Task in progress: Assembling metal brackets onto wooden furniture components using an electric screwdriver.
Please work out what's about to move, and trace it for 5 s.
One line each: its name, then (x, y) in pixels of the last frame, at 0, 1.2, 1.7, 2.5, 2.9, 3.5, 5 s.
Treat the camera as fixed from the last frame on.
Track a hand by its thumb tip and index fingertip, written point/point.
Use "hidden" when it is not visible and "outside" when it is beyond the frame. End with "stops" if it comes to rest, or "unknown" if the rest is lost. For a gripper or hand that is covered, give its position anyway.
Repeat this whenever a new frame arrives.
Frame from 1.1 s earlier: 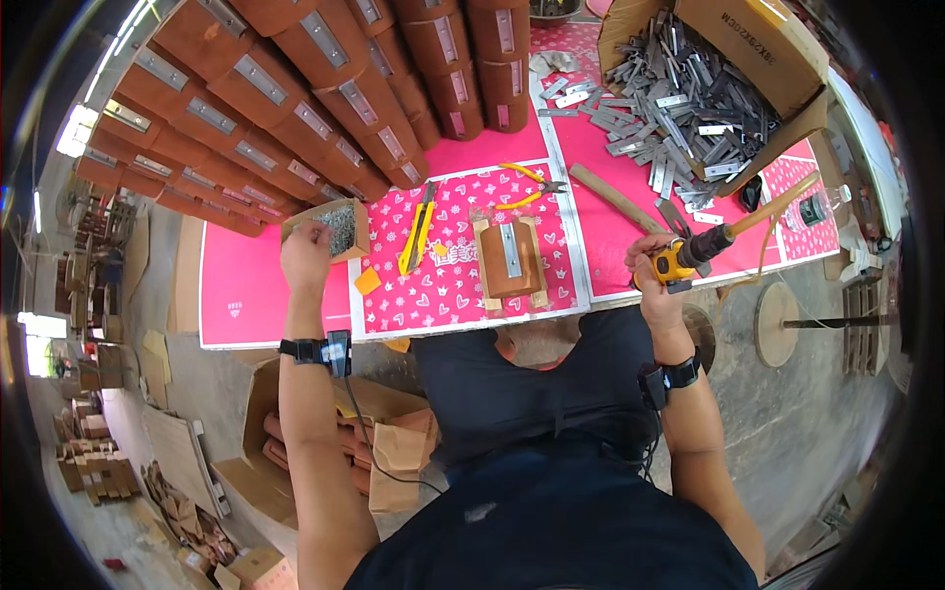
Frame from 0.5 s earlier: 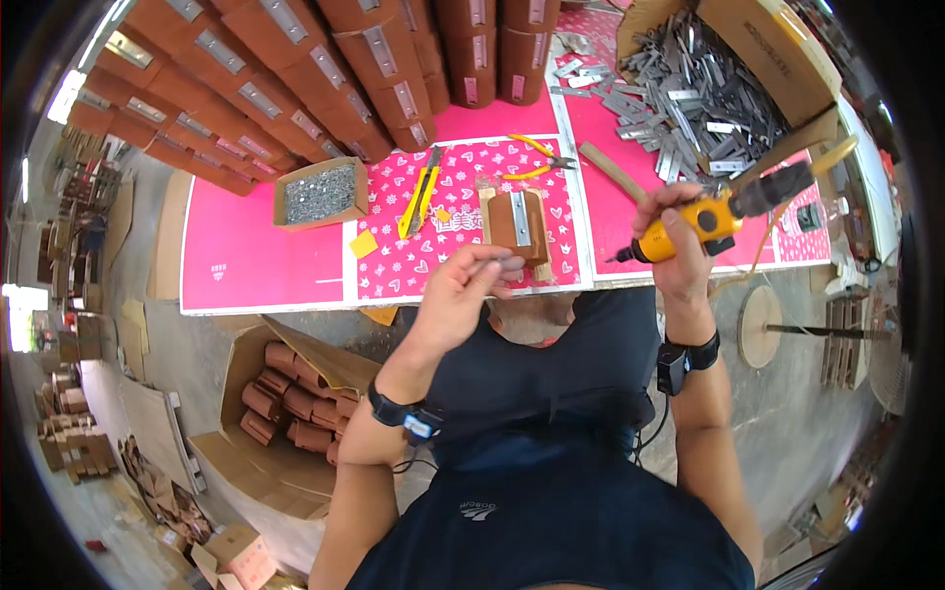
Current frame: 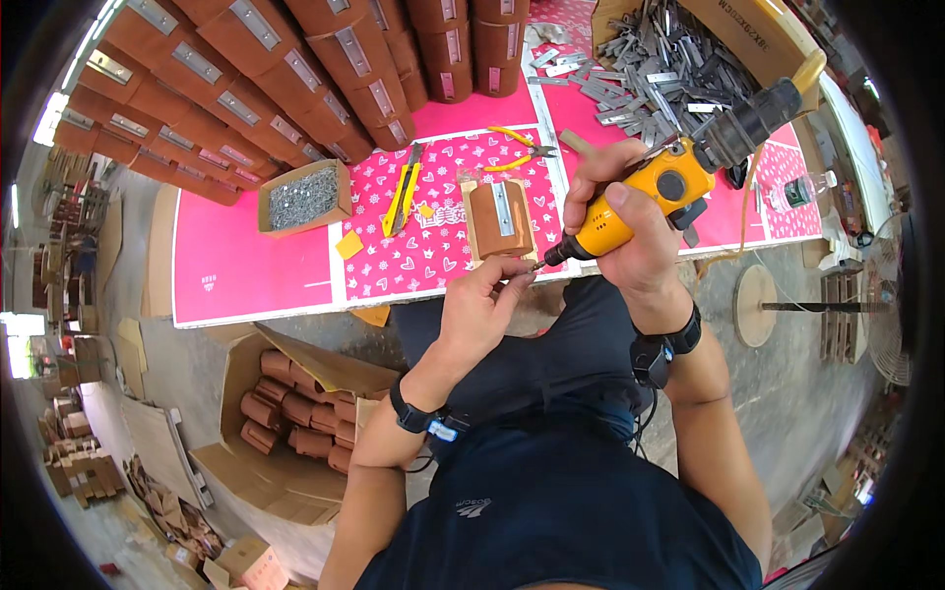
yellow and black electric screwdriver: (667, 183) (572, 129) (556, 150) (608, 146) (616, 146) (623, 142) (565, 137)
small metal screw: (534, 267) (509, 217) (503, 228) hidden hidden (511, 235) (508, 223)
left hand: (525, 278)/(524, 271) (510, 226)/(502, 217) (512, 234)/(505, 215) (502, 226)/(500, 219) (485, 214)/(483, 205) (502, 245)/(503, 235) (506, 234)/(499, 221)
right hand: (614, 191)/(599, 169) (516, 146)/(514, 138) (505, 172)/(501, 158) (555, 156)/(552, 141) (559, 153)/(554, 139) (572, 149)/(560, 133) (514, 157)/(508, 142)

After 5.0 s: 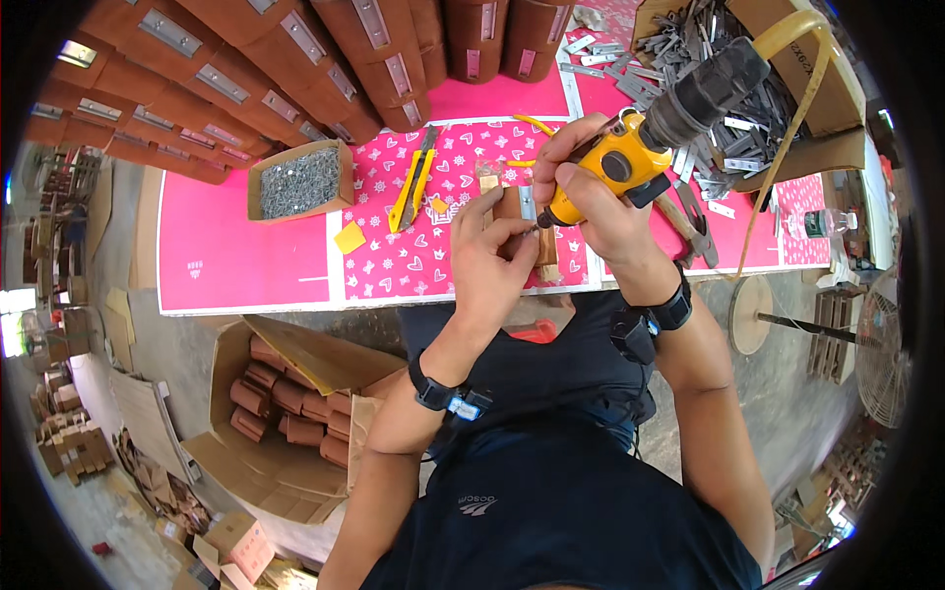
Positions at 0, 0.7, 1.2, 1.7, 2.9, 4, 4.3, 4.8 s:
yellow and black electric screwdriver: (626, 159) (623, 161) (612, 172) (601, 180) (681, 234) (750, 212) (749, 217) (742, 205)
left hand: (529, 242)/(522, 225) (532, 242)/(529, 229) (555, 263)/(523, 201) (552, 268)/(518, 200) (312, 193)/(305, 192) (534, 268)/(546, 256) stops
right hand: (563, 173)/(558, 152) (552, 184)/(550, 164) (541, 194)/(543, 175) (537, 198)/(540, 181) (631, 231)/(646, 218) (699, 212)/(678, 182) (699, 218)/(676, 190) (686, 204)/(670, 179)

